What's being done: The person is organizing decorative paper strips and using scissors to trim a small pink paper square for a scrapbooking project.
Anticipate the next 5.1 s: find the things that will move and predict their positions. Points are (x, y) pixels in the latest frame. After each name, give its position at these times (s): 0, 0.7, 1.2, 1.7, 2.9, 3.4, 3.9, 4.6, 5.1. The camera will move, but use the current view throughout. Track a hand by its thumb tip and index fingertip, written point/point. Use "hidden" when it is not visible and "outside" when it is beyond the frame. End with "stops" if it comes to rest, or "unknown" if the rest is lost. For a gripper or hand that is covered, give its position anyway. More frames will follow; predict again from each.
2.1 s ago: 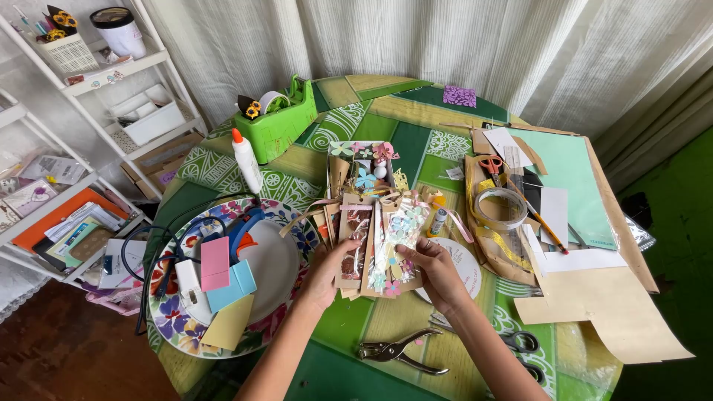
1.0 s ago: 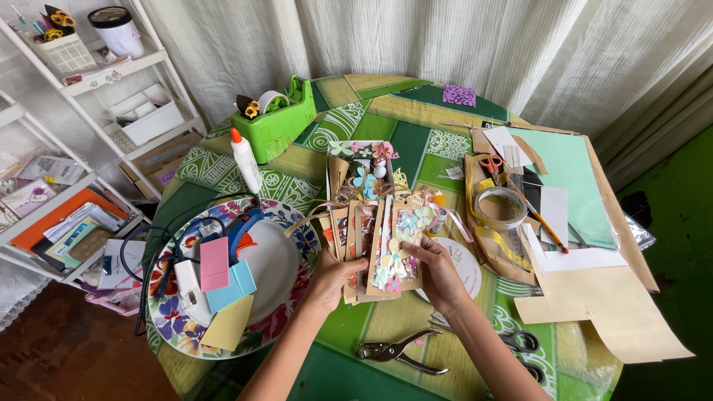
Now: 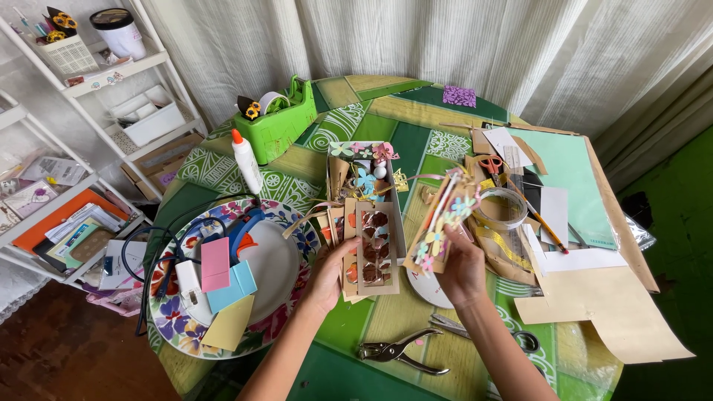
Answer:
stack of kraft paper bookmarks: (365, 248) (369, 255) (368, 262) (354, 253) (365, 235) (288, 220) (277, 234) (267, 230) (260, 229)
clear bookmark with pastel paper flowers: (444, 226) (395, 253) (369, 264) (356, 253) (366, 234) (290, 218) (290, 228) (264, 215) (254, 213)
left hand: (360, 238)/(356, 237) (392, 258)/(376, 249) (376, 260)/(377, 262) (365, 244)/(371, 244) (362, 242)/(360, 230) (286, 228)/(279, 205) (267, 231)/(264, 210) (281, 229)/(254, 209) (274, 224)/(248, 210)
right hand: (446, 229)/(435, 219) (389, 247)/(404, 239) (396, 252)/(388, 231) (384, 250)/(384, 230) (379, 255)/(373, 252) (392, 246)/(385, 235) (403, 240)/(397, 225) (401, 243)/(395, 227) (400, 244)/(393, 229)

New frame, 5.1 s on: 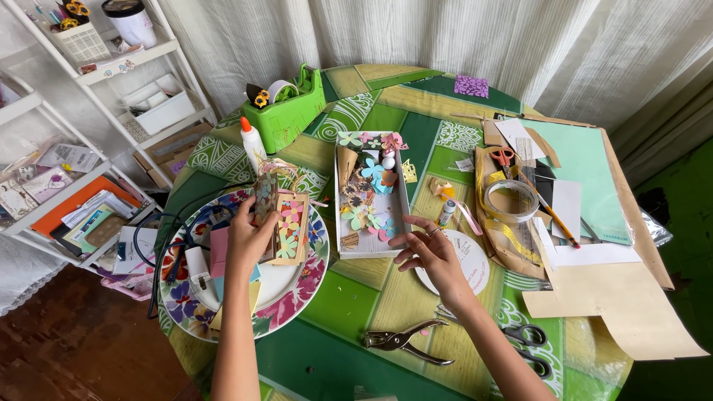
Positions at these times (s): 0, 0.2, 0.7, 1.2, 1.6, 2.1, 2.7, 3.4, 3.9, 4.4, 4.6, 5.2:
stack of kraft paper bookmarks: (270, 217) (269, 217) (269, 217) (268, 217) (267, 217) (269, 214) (264, 205) (291, 218) (300, 219) stops
kraft-framed flower bookmark: (290, 229) (290, 229) (290, 229) (290, 229) (290, 229) (290, 229) (295, 219) (381, 230) (410, 230) (415, 231) stops
clear bookmark with pastel paper flowers: (264, 200) (263, 201) (263, 201) (263, 201) (264, 201) (265, 199) (258, 192) (299, 216) (310, 218) stops
left hand: (283, 212)/(258, 198) (282, 211)/(255, 199) (283, 210)/(257, 197) (282, 209)/(256, 197) (283, 210)/(258, 196) (283, 209)/(259, 198) (275, 200)/(252, 193) (312, 207)/(278, 195) (406, 256)/(394, 275) (409, 256)/(395, 276) (406, 251)/(399, 272) (393, 241)/(401, 245)
right hand: (409, 235)/(402, 220) (408, 236)/(402, 220) (409, 236)/(402, 220) (407, 237)/(402, 222) (407, 236)/(401, 220) (388, 248)/(384, 232) (303, 224)/(307, 200) (388, 246)/(394, 237) (432, 246)/(428, 240) (432, 248)/(430, 246) (433, 246)/(430, 244) (437, 239)/(432, 240)

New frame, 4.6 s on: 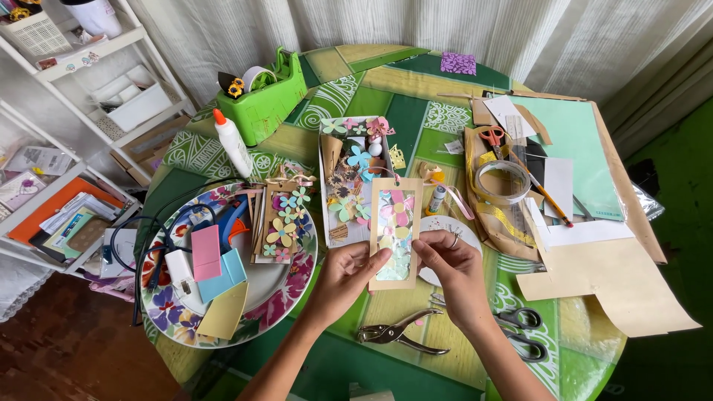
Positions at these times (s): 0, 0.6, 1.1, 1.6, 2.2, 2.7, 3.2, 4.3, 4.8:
kraft-framed flower bookmark: (394, 234) (399, 228) (408, 219) (411, 216) (479, 229) (486, 235) (488, 236) (483, 237) (456, 230)
clear bookmark with pastel paper flowers: (285, 224) (285, 224) (285, 224) (285, 224) (285, 224) (282, 224) (281, 218) (286, 215) (330, 216)
left hand: (387, 256)/(381, 278) (374, 243)/(384, 247) (396, 253)/(400, 256) (323, 220)/(324, 214) (287, 237)/(263, 224) (286, 238)/(262, 222) (280, 235)/(260, 219) (277, 211)/(274, 208) (325, 231)/(321, 208)
right hand: (417, 247)/(415, 244) (422, 238)/(417, 239) (430, 227)/(426, 227) (432, 224)/(429, 223) (458, 233)/(447, 224) (465, 233)/(444, 216) (466, 233)/(442, 217) (461, 237)/(439, 218) (449, 231)/(426, 214)

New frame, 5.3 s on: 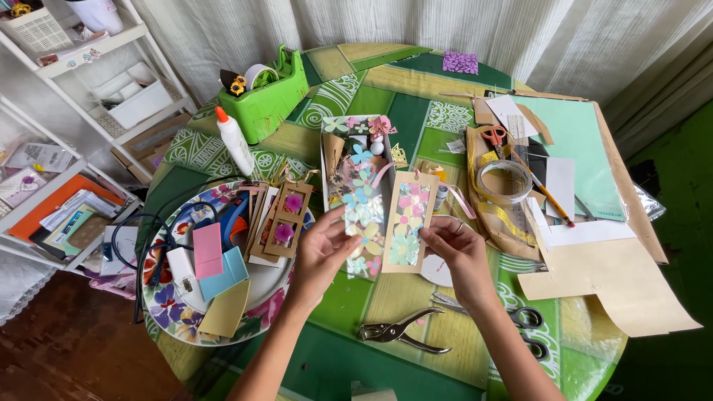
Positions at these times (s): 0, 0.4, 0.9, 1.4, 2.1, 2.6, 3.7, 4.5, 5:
kraft-framed flower bookmark: (409, 222) (389, 231) (384, 237) (387, 237) (390, 235) (391, 235) (392, 234) (384, 237) (364, 221)
clear bookmark with pastel paper flowers: (363, 226) (388, 235) (390, 237) (393, 235) (397, 231) (398, 230) (293, 212) (281, 233) (281, 233)
left hand: (359, 241)/(355, 209) (384, 248)/(377, 236) (391, 252)/(383, 232) (373, 235)/(382, 233) (380, 245)/(384, 241) (380, 242)/(385, 238) (281, 209)/(283, 203) (390, 268)/(397, 248) (367, 245)/(368, 223)
right hand: (423, 234)/(422, 228) (404, 243)/(402, 237) (411, 233)/(401, 237) (408, 240)/(403, 237) (407, 239)/(404, 234) (406, 237)/(405, 235) (404, 237)/(404, 237) (401, 239)/(396, 237) (521, 167)/(511, 156)

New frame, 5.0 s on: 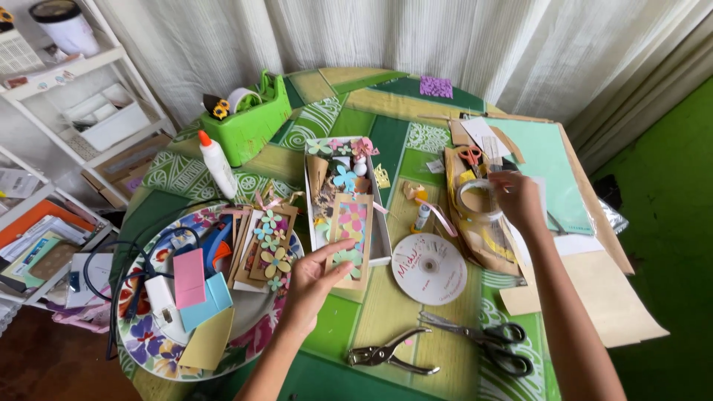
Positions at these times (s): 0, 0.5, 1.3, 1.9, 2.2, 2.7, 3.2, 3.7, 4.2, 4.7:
kraft-framed flower bookmark: (351, 242) (333, 232) (302, 211) (262, 226) (264, 227) (267, 236) stops
small red-handled scissors: (474, 163) (467, 158) (488, 342) (493, 365) (516, 283) (526, 245) stops
large black-handled scissors: (482, 338) (482, 338) (482, 338) (482, 338) (482, 338) (473, 338) (485, 350) (509, 364) stops
pink paper square: (189, 277) (189, 277) (189, 277) (189, 277) (189, 277) (189, 277) (196, 275) (360, 278) (387, 289) (390, 280)
left hand: (354, 266)/(355, 244) (344, 266)/(338, 232) (317, 244)/(308, 214) (298, 238)/(291, 222) (306, 240)/(306, 230) (172, 308)/(175, 300) (193, 312)/(202, 243) (369, 310)/(364, 242) (379, 288)/(363, 247) (371, 281)/(374, 262)
right hand: (498, 186)/(488, 175) (465, 178)/(487, 163) (491, 320)/(472, 324) (481, 369)/(473, 341) (508, 275)/(499, 271) (496, 344)/(486, 324) (512, 377)/(501, 350) (419, 303)/(414, 277) (399, 273)/(399, 276) (407, 270)/(407, 269)

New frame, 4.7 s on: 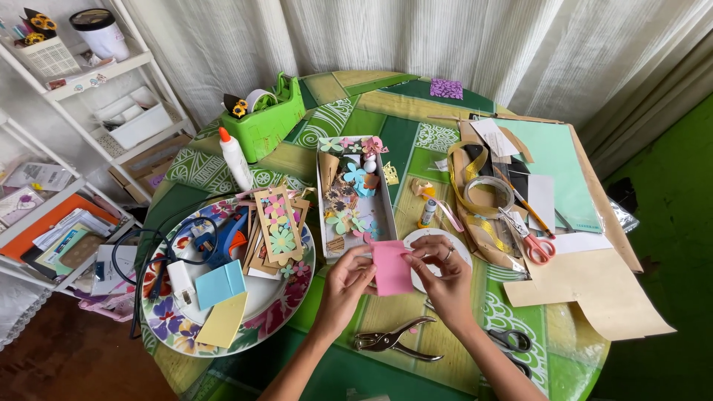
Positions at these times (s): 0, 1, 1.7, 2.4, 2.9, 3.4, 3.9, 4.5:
large black-handled scissors: (501, 343) (501, 343) (509, 334) (477, 301) (459, 311) (453, 311) (445, 310) (443, 309)
pink paper square: (392, 267) (368, 256) (378, 259) (389, 273) (397, 286) (399, 289) (403, 291) (388, 281)
left hand: (375, 269)/(378, 252) (368, 276)/(371, 248) (378, 290)/(384, 261) (381, 302)/(394, 277) (387, 315)/(403, 285) (391, 317)/(405, 283) (396, 320)/(411, 286) (382, 314)/(395, 273)
right hand: (409, 258)/(409, 258) (508, 349)/(509, 331) (548, 358)/(536, 344) (510, 333)/(509, 293) (495, 339)/(494, 302) (491, 337)/(485, 312) (483, 332)/(481, 304) (480, 332)/(480, 294)

